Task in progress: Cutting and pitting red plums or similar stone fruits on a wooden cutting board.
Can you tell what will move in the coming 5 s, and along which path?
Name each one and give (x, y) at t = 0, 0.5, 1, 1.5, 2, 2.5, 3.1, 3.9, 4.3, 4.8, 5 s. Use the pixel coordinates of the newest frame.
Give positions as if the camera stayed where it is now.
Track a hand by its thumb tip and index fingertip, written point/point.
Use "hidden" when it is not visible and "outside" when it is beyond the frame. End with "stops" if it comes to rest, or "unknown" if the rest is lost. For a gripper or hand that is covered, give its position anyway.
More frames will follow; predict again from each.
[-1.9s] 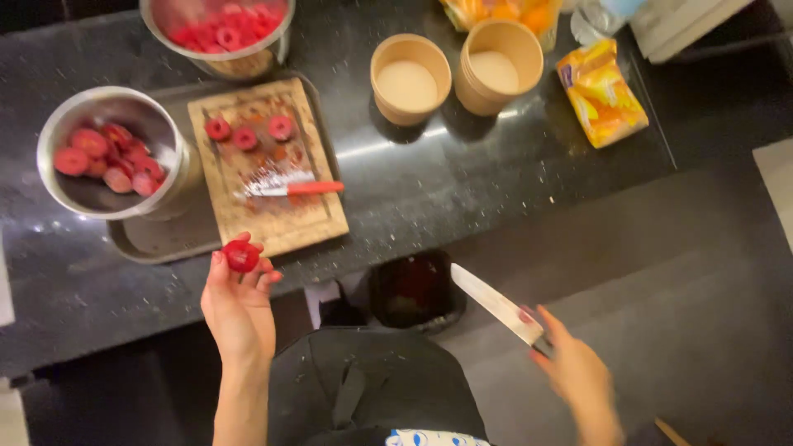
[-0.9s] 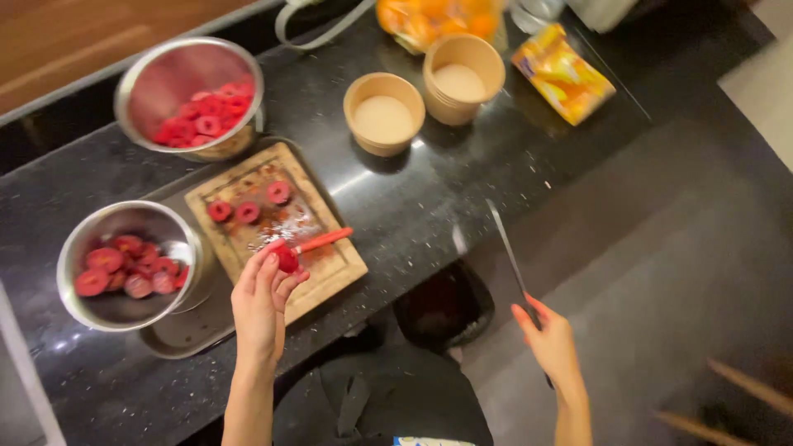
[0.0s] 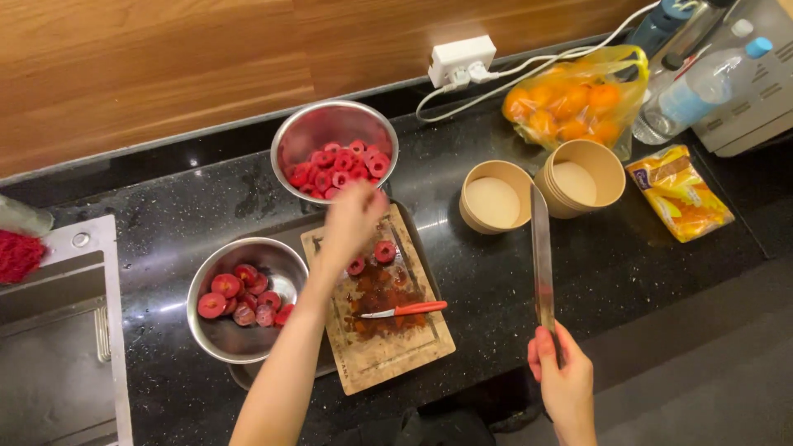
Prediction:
large kitchen knife: (543, 275) (411, 314) (418, 405) (419, 436) (409, 445) (412, 419) (412, 433) (410, 445) (423, 431) (405, 418) (409, 419)
pitted red plum: (385, 251) (448, 300) (476, 391) (488, 435) outside outside outside (501, 439) outside (498, 433) (492, 425)
left hand: (384, 210)/(377, 200) (442, 318)/(436, 279) (474, 418)/(458, 360) outside/(460, 401) outside/(465, 437) outside/(486, 418) outside/(484, 406) outside/(484, 398) outside/(486, 413) outside/(489, 395) outside/(476, 394)
right hand: (538, 331)/(533, 316) (475, 372)/(486, 323) outside/(507, 403) outside/(507, 433) outside/(501, 437) outside/(508, 439) outside/(518, 438) outside/(533, 431) outside/(514, 426) outside/(516, 421) outside/(516, 423)

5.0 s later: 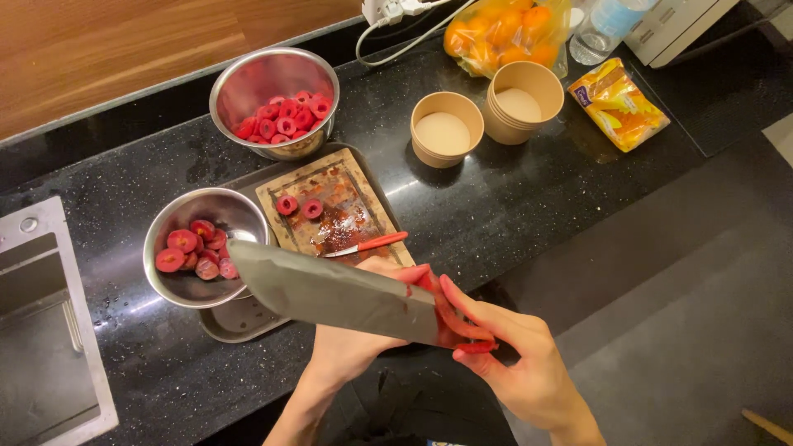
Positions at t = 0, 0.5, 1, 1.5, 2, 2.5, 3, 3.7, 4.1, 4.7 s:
large kitchen knife: (357, 299) (361, 301) (356, 318) (363, 305) (349, 311) (350, 305) (363, 290) (363, 292) (358, 297) (357, 289)
left hand: (423, 330)/(419, 271) (420, 340)/(427, 284) (429, 332)/(429, 276) (428, 351)/(425, 275) (428, 327)/(423, 265) (425, 348)/(421, 261) (427, 323)/(428, 263) (423, 332)/(424, 268) (424, 314)/(427, 264) (425, 308)/(425, 257)
right hand: (453, 355)/(453, 285) (465, 358)/(455, 295) (456, 358)/(457, 285) (463, 370)/(462, 292) (446, 361)/(452, 289) (451, 360)/(453, 288) (456, 350)/(455, 283) (459, 353)/(459, 283) (456, 350)/(458, 288) (453, 347)/(450, 284)

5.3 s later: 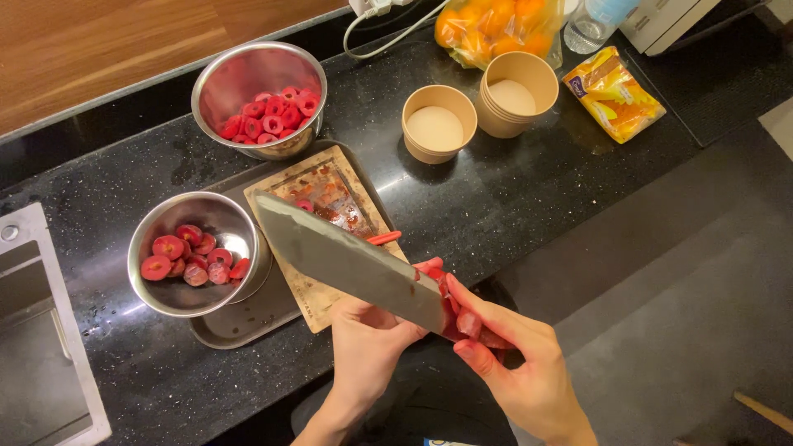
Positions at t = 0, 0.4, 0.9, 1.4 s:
large kitchen knife: (362, 269) (363, 265) (374, 285) (539, 243)
pitted red plum: (435, 279) (440, 280) (451, 277) (550, 326)
left hand: (432, 319)/(425, 279) (435, 324)/(424, 280) (449, 307)/(450, 266) (539, 343)/(532, 300)
right hand: (453, 346)/(457, 284) (456, 345)/(461, 282) (463, 354)/(479, 281) (571, 345)/(578, 296)

